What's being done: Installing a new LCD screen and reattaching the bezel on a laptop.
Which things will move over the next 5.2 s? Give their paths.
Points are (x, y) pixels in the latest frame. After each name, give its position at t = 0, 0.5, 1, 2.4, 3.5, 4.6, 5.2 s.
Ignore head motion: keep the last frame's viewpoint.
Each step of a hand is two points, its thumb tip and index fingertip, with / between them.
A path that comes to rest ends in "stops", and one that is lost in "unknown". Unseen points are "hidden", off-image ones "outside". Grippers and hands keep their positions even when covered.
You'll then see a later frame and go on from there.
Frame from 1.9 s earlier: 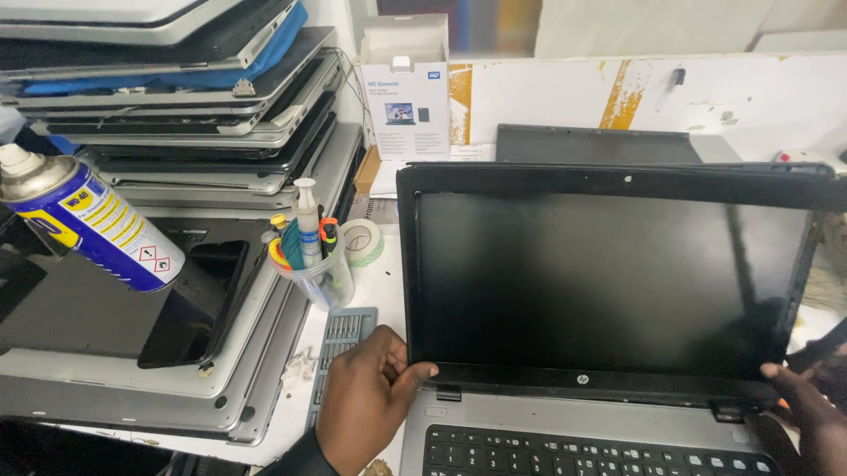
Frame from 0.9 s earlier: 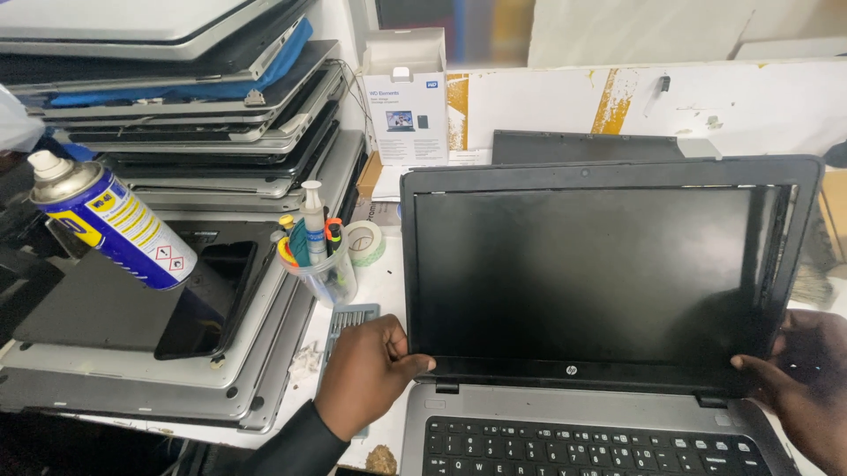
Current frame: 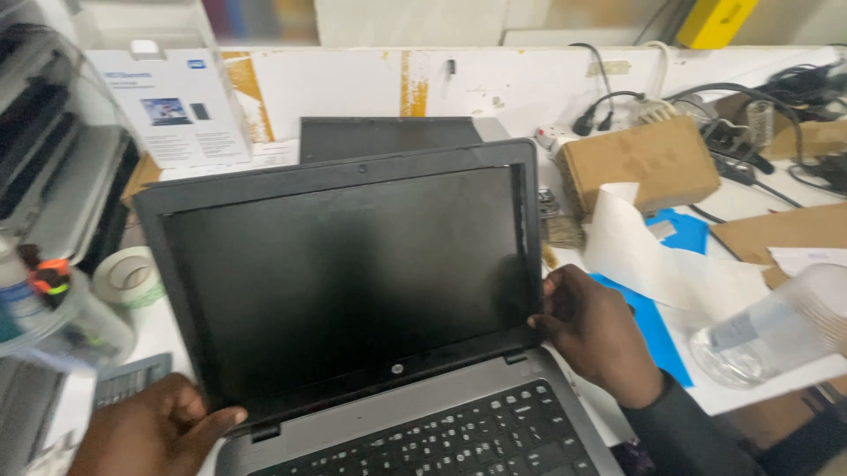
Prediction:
black laptop screen bezel: (365, 280) (410, 264) (383, 271) (395, 272) (397, 270) (402, 270) (386, 276)
left hand: (235, 409)/(192, 434) (229, 419)/(186, 437) (253, 428)/(279, 391) (208, 411)/(206, 397) (210, 437)/(208, 424) (217, 425)/(215, 411) (214, 430)/(192, 429)
right hand: (535, 323)/(546, 303) (550, 313)/(565, 283) (428, 384)/(412, 355) (485, 366)/(460, 343) (507, 373)/(477, 340) (512, 378)/(480, 339) (263, 431)/(253, 416)

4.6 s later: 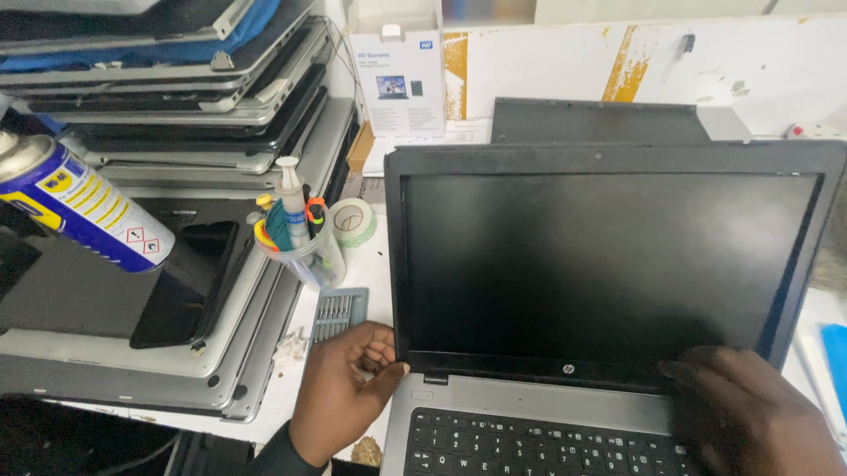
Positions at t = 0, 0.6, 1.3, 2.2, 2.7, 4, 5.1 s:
black laptop screen bezel: (589, 268) (582, 272) (570, 268) (563, 265) (571, 264) stops
left hand: (399, 363)/(400, 351) (397, 367)/(385, 360) (396, 366)/(393, 335) (398, 364)/(396, 333) (392, 363)/(392, 321) (391, 366)/(379, 282) (395, 360)/(381, 360)
right hand: (699, 424)/(664, 367) (437, 382)/(430, 366) (432, 374)/(430, 366) (433, 375)/(424, 369) (429, 371)/(421, 368) (433, 364)/(421, 351) (427, 369)/(425, 362)

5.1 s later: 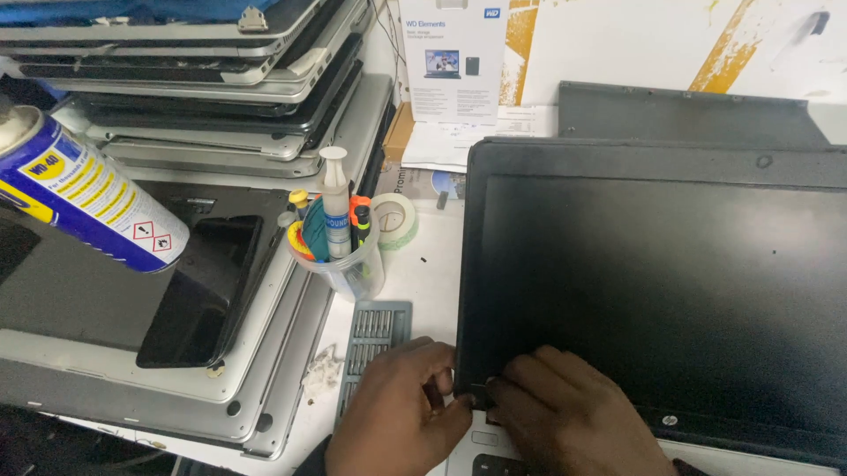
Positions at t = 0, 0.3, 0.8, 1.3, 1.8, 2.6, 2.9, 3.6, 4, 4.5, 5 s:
black laptop screen bezel: (704, 297) (705, 300) (713, 302) (702, 303) (676, 293) (667, 296) (677, 298) (641, 308) (644, 304) (706, 328) (658, 319)
left hand: (462, 403)/(446, 404) (469, 395)/(453, 396) (493, 415)/(472, 376) (525, 409)/(481, 345) (500, 407)/(493, 346) (497, 404)/(490, 351) (495, 402)/(482, 365) (434, 376)/(412, 379) (438, 379)/(422, 366) (465, 335)/(448, 262) (620, 456)/(625, 384)
right hand: (498, 413)/(496, 405) (492, 410)/(502, 408) (648, 432)/(618, 403) (700, 447)/(677, 440) outside outside outside outside outside outside outside

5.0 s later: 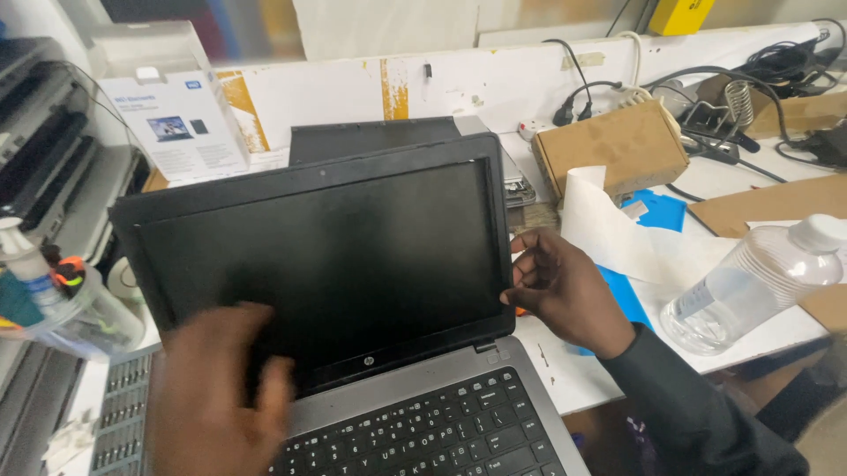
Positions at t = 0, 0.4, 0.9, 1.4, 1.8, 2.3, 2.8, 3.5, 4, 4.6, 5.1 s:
black laptop screen bezel: (337, 275) (335, 276) (323, 284) (328, 279) (318, 282) (321, 279) (322, 277) (323, 268) (320, 277) (337, 268) (352, 263)
left hand: (284, 367)/(260, 316) (472, 337)/(478, 328) (484, 325)/(484, 329) (482, 332)/(487, 323) (473, 345)/(480, 331) (475, 333)/(471, 338) (475, 349)/(474, 336) (479, 342)/(479, 322) (479, 340)/(474, 332) (339, 370)/(344, 363) (333, 386)/(342, 358)
right hand: (505, 298)/(513, 260) (509, 298)/(512, 269) (511, 301)/(517, 274) (511, 309)/(515, 278) (502, 313)/(515, 306) (498, 314)/(514, 308) (497, 310)/(513, 309) (501, 303)/(512, 301) (498, 308)/(509, 306) (504, 302)/(516, 278) (434, 344)/(416, 328)

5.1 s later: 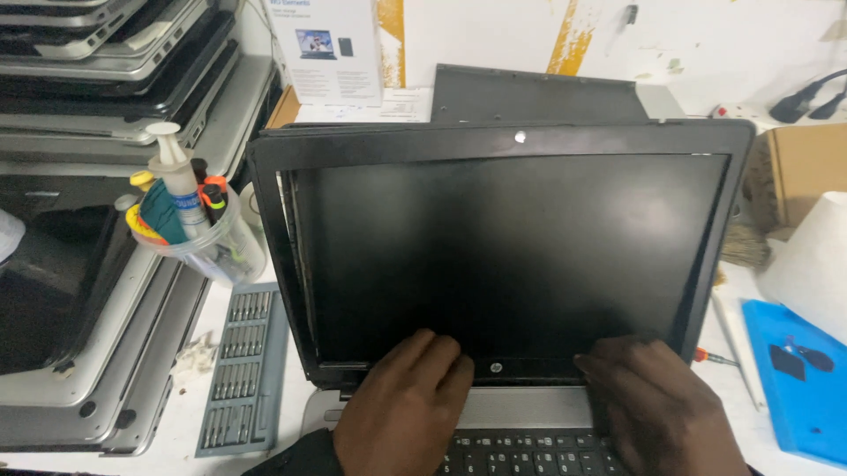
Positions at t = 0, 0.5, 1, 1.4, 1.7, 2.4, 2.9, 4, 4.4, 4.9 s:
left hand: (454, 395)/(468, 366) (388, 392)/(399, 367) (373, 389)/(385, 376) (368, 375)/(393, 364) (346, 390)/(368, 370) (306, 402)/(317, 365) (324, 389)/(325, 342) (303, 379)/(303, 370) (300, 383)/(298, 396) (302, 384)/(281, 406)
right hand: (595, 391)/(575, 363) (604, 395)/(585, 364) (606, 379)/(584, 366) (616, 392)/(590, 364) (621, 384)/(611, 368) (623, 384)/(611, 365) (488, 445)/(459, 409) (388, 458)/(360, 402) (390, 449)/(361, 402) (389, 442)/(357, 401)

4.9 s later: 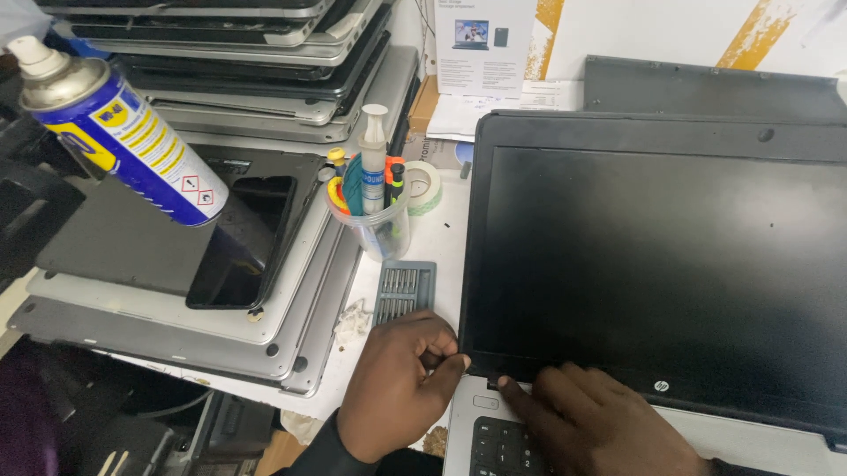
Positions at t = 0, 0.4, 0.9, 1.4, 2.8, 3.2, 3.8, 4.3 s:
black laptop screen bezel: (700, 268) (698, 267) (700, 272) (704, 277) (754, 301) (745, 303) (743, 314) (744, 314)
left hand: (461, 358)/(445, 375) (463, 359)/(449, 373) (465, 361)/(457, 363) (476, 345)/(459, 342) (618, 128)/(651, 107) (694, 133)/(713, 131) (709, 131)/(704, 135) (779, 129)/(772, 143)
right hand: (533, 430)/(505, 384) (535, 438)/(503, 387) (520, 458)/(505, 391) (538, 454)/(509, 396) outside outside outside outside/(817, 146)

